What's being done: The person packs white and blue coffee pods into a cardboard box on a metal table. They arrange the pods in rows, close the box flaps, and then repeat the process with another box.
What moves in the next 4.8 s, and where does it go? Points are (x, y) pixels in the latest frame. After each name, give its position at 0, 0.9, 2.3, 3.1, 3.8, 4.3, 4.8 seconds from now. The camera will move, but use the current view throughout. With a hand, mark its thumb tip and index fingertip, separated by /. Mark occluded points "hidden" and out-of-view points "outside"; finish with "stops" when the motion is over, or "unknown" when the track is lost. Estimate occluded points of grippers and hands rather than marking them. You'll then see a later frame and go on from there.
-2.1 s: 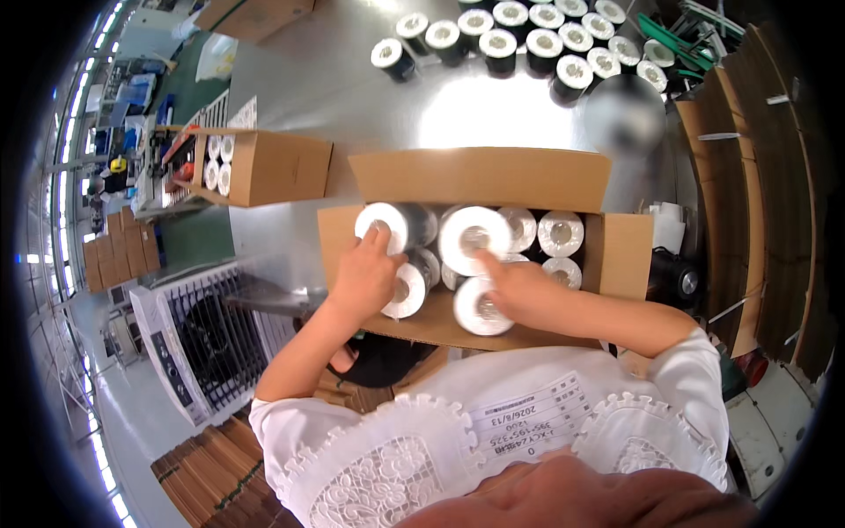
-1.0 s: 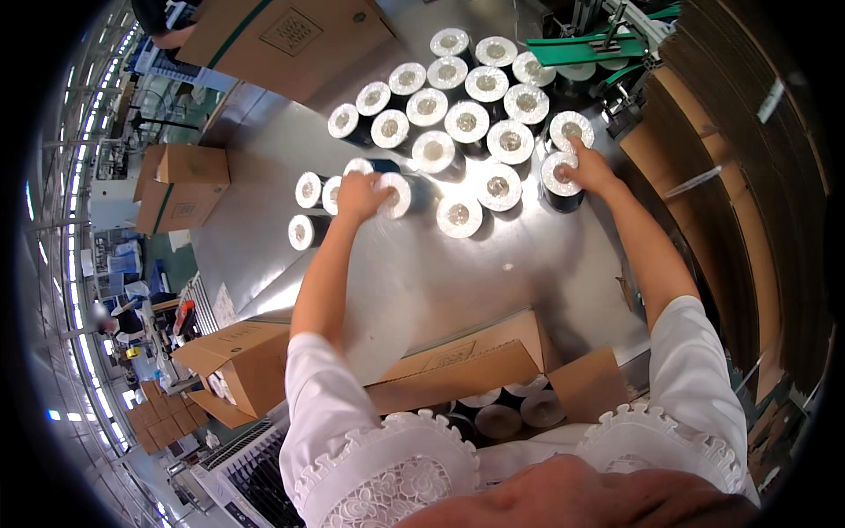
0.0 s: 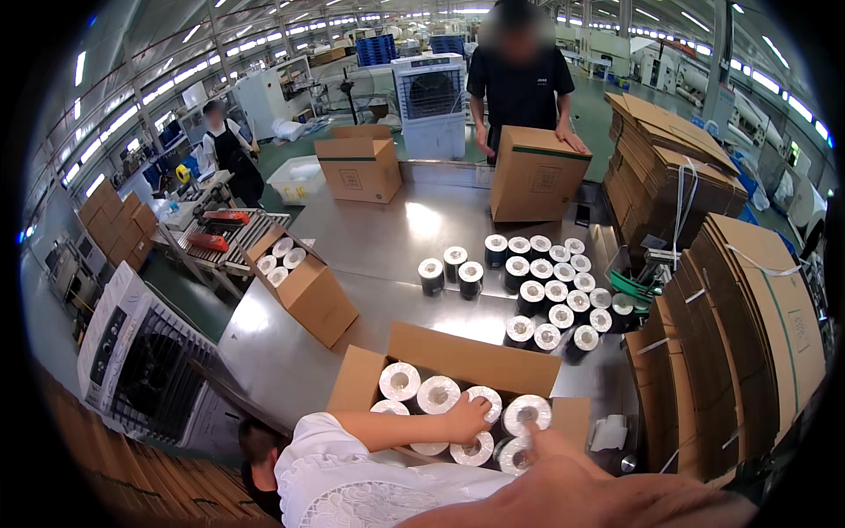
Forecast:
brown cardboard box: (456, 403) (462, 394) (253, 328) (247, 322) (242, 317) stops
brown cardboard box: (772, 304) (772, 304) (772, 304) (814, 358) (771, 414) outside (507, 488)
pair of blue canisters with white lids: (477, 425) (440, 394) hidden hidden hidden hidden hidden
pair of blue canisters with white lids: (522, 433) (485, 401) hidden hidden hidden hidden hidden
left hand: (472, 444)/(483, 429) (430, 393)/(421, 397) (322, 342)/(306, 316) (744, 334)/(762, 294) (566, 385)/(588, 374) (447, 459)/(455, 452) (390, 394)/(382, 382)
right hand: (525, 455)/(532, 425) (525, 396)/(520, 394) (492, 457)/(496, 450) (549, 495)/(555, 483) (603, 511)/(606, 503) (542, 460)/(549, 443) (557, 465)/(566, 437)

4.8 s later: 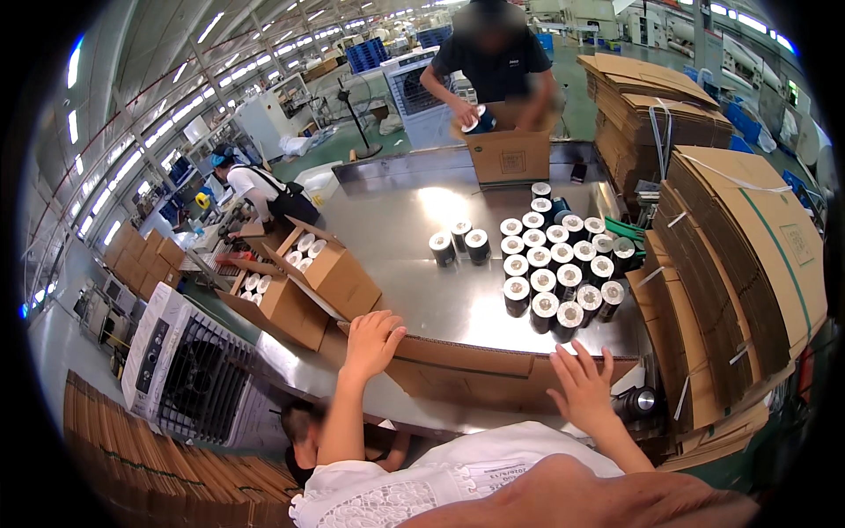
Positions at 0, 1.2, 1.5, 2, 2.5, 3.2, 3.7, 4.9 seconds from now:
brown cardboard box: (482, 372) (496, 358) (510, 359) (507, 365) (519, 370) (519, 368) (458, 355) (496, 372)
left hand: (402, 330)/(397, 324) (459, 407)/(443, 407) (475, 413)/(460, 409) (512, 303)/(514, 288) (525, 361)/(532, 332) (521, 372)/(525, 334) (392, 333)/(392, 309) (425, 349)/(412, 340)
right hand: (561, 390)/(561, 356) (549, 365)/(544, 356) (595, 341)/(602, 316) (579, 355)/(600, 327) (651, 312)/(671, 273) (607, 318)/(607, 310) (547, 358)/(547, 364) (562, 362)/(570, 317)

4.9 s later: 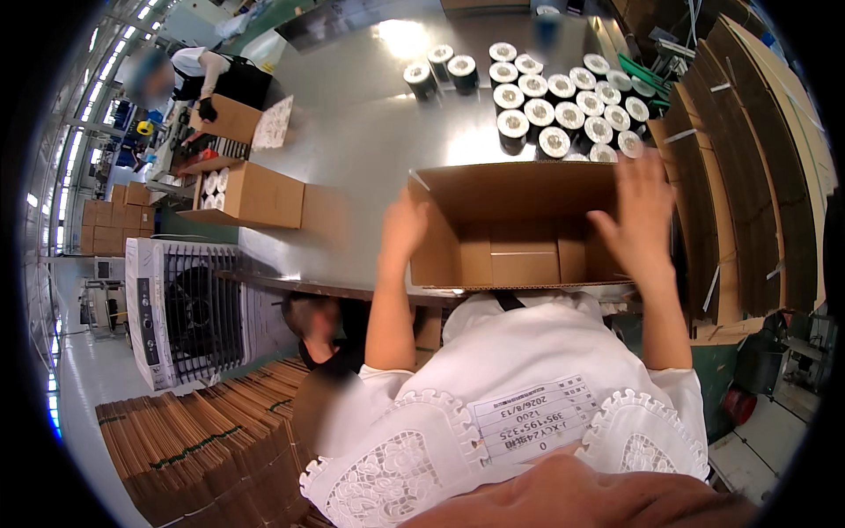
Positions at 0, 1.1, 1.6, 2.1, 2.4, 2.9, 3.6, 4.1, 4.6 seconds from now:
brown cardboard box: (518, 231) (517, 252) (512, 261) (503, 266) (488, 280) (501, 250) (490, 241) stops
pair of blue canisters with white lids: hidden hidden hidden hidden hidden (586, 124) (553, 152) (544, 148) (504, 207)
pair of blue canisters with white lids: hidden hidden hidden hidden hidden (598, 158) (598, 158) (604, 165) (616, 140)
left hand: (424, 205)/(406, 195) (472, 199)/(443, 155) (530, 167)/(505, 178) (555, 247)/(563, 244) (520, 277)/(521, 277) (652, 223)/(652, 213) (536, 178)/(551, 170) (534, 166)/(542, 161) (459, 215)/(461, 206)
right hand: (600, 225)/(614, 172) (614, 251)/(617, 248) (610, 256)/(611, 253) (610, 263)/(615, 253) (609, 262)/(616, 250) (604, 256)/(612, 244) (597, 190)/(611, 183) (600, 184)/(614, 171) (634, 220)/(629, 195)

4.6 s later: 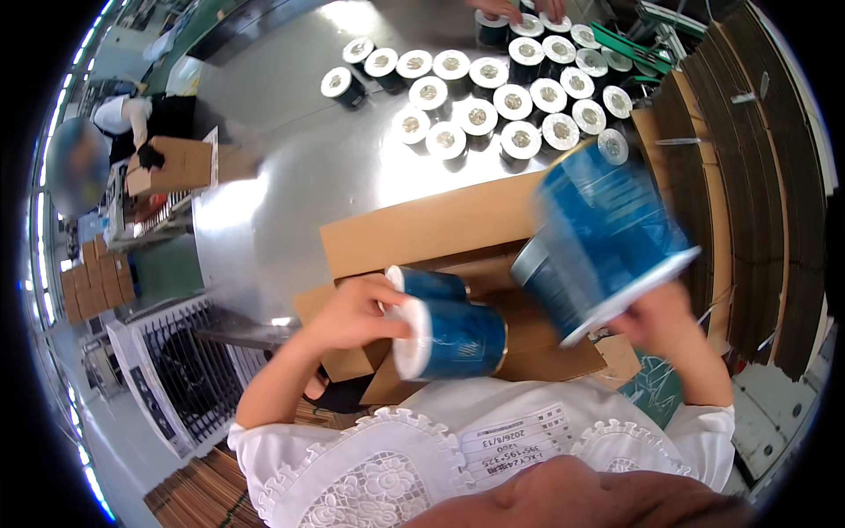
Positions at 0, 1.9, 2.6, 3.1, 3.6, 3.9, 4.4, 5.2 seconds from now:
pair of blue canisters with white lids: (446, 327) (396, 280) (396, 280) (396, 280) (396, 280) hidden hidden hidden
pair of blue canisters with white lids: (601, 244) (434, 276) (434, 276) (434, 276) (434, 276) hidden hidden hidden
pair of blue canisters with white lids: (539, 139) (492, 264) (515, 269) stops
pair of blue canisters with white lids: hidden (469, 117) (474, 110) (461, 116) (362, 313) (373, 294) (385, 282) (385, 282)
pair of blue canisters with white lids: hidden (518, 141) (521, 142) (531, 147) (486, 305) (418, 287) (428, 279) (428, 279)
pair of blue canisters with white lids: hidden (424, 81) (424, 81) (424, 81) (424, 81) (424, 81) (426, 78) (418, 105)
pair of blue canisters with white lids: hidden (614, 137) (614, 137) (614, 137) (614, 137) (614, 137) (618, 146) (590, 148)
left hand: (399, 315)/(402, 295) (515, 277)/(514, 252) (472, 131)/(457, 120) (465, 118)/(446, 120) (371, 323)/(371, 310) (383, 299)/(379, 292) (423, 100)/(429, 73) (416, 108)/(408, 95)
right hand: (612, 309)/(610, 281) (550, 311)/(537, 272) (534, 164)/(545, 138) (533, 158)/(544, 131) (533, 331)/(505, 297) (423, 305)/(414, 273) (620, 172)/(641, 170) (586, 156)/(602, 139)

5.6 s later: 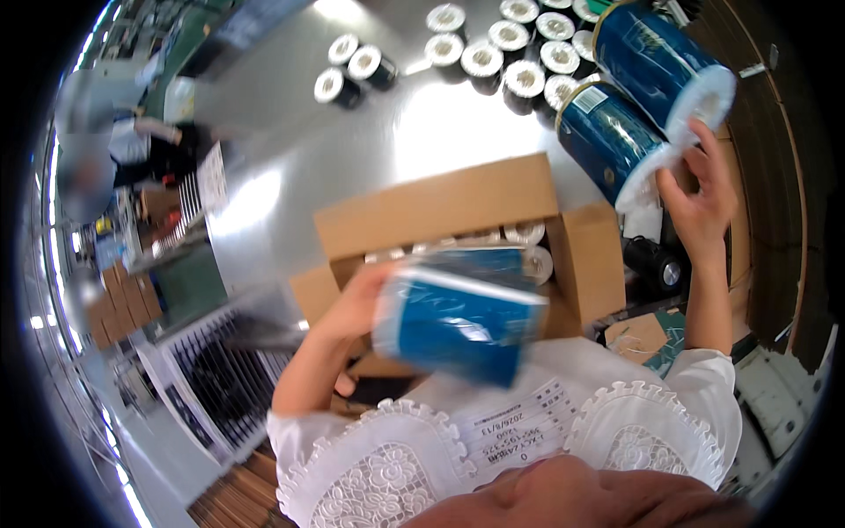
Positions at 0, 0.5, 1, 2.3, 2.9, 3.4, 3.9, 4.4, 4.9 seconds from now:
pair of blue canisters with white lids: (459, 314) (483, 265) (506, 262) (506, 262) (506, 262) (506, 262) hidden hidden hidden
pair of blue canisters with white lids: (640, 108) (525, 268) (553, 262) (553, 262) (553, 262) (553, 262) hidden hidden hidden
pair of blue canisters with white lids: (465, 61) (465, 61) (479, 80) (395, 294) stops
pair of blue canisters with white lids: (543, 90) (543, 90) (543, 90) (478, 306) (443, 292) stops
pair of blue canisters with white lids: hidden hidden hidden (509, 56) (509, 56) (500, 82) (525, 308) (497, 276) (489, 352)
pair of blue canisters with white lids: hidden hidden hidden (559, 56) (559, 56) (562, 66) (631, 103) (563, 340) (546, 374)
left hand: (410, 277)/(420, 255) (486, 283)/(493, 265) (490, 112)/(489, 84) (399, 322)/(398, 298) (492, 93)/(494, 67) (510, 98)/(492, 88) (465, 284)/(478, 264) (500, 280)/(501, 256) (483, 298)/(487, 269)
right hand: (658, 172)/(675, 124) (541, 284)/(533, 256) (579, 124)/(586, 101) (500, 330)/(483, 284) (569, 95)/(580, 65) (558, 87)/(561, 68) (629, 148)/(639, 90) (576, 291)/(583, 258) (577, 265)/(587, 234)

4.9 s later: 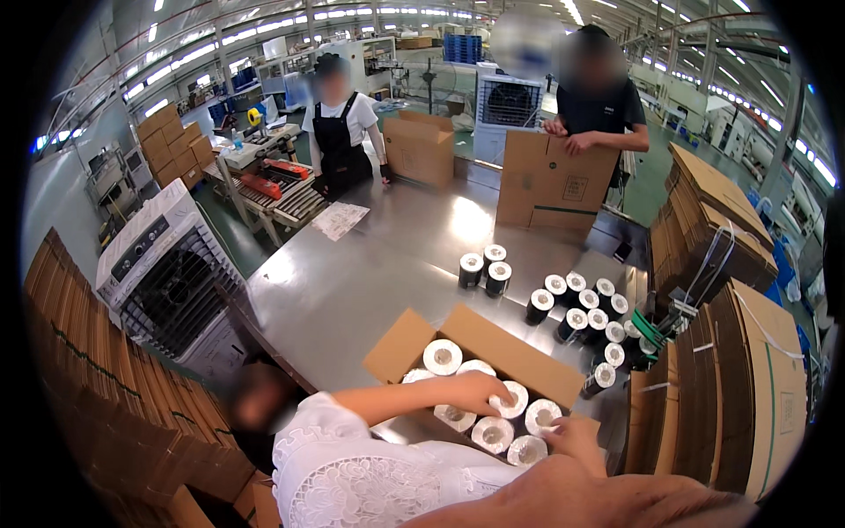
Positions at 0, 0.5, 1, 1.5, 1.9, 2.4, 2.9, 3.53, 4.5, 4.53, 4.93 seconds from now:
brown cardboard box: (475, 385) (482, 396) (495, 386) (410, 357) (343, 270) (321, 225) stops
flat cardboard box with green stripe: (768, 389) (768, 389) (768, 389) (768, 389) (768, 389) (775, 371) (785, 384) (784, 394) (617, 410) (597, 411) (450, 407)
pair of blue canisters with white lids: (500, 416) (462, 390) (462, 390) hidden hidden hidden hidden hidden hidden hidden hidden
pair of blue canisters with white lids: (535, 434) (494, 409) (494, 409) hidden hidden hidden hidden hidden hidden hidden hidden
left hand: (488, 414)/(502, 400) (439, 408)/(431, 396) (532, 353)/(528, 338) (465, 423)/(457, 388) (352, 293)/(349, 272) (396, 388)/(390, 353) (379, 396)/(368, 368) (390, 405)/(382, 379) (435, 362)/(433, 348) (424, 365)/(420, 354) (411, 363)/(402, 346)
right hand: (545, 438)/(559, 426) (535, 412)/(542, 418) (541, 435)/(562, 425) (472, 410)/(474, 400) (456, 422)/(458, 413) (734, 358)/(754, 348) (745, 356)/(746, 355) (737, 353)/(738, 352) (592, 460)/(597, 443) (587, 458)/(592, 444) (544, 419)/(559, 399)

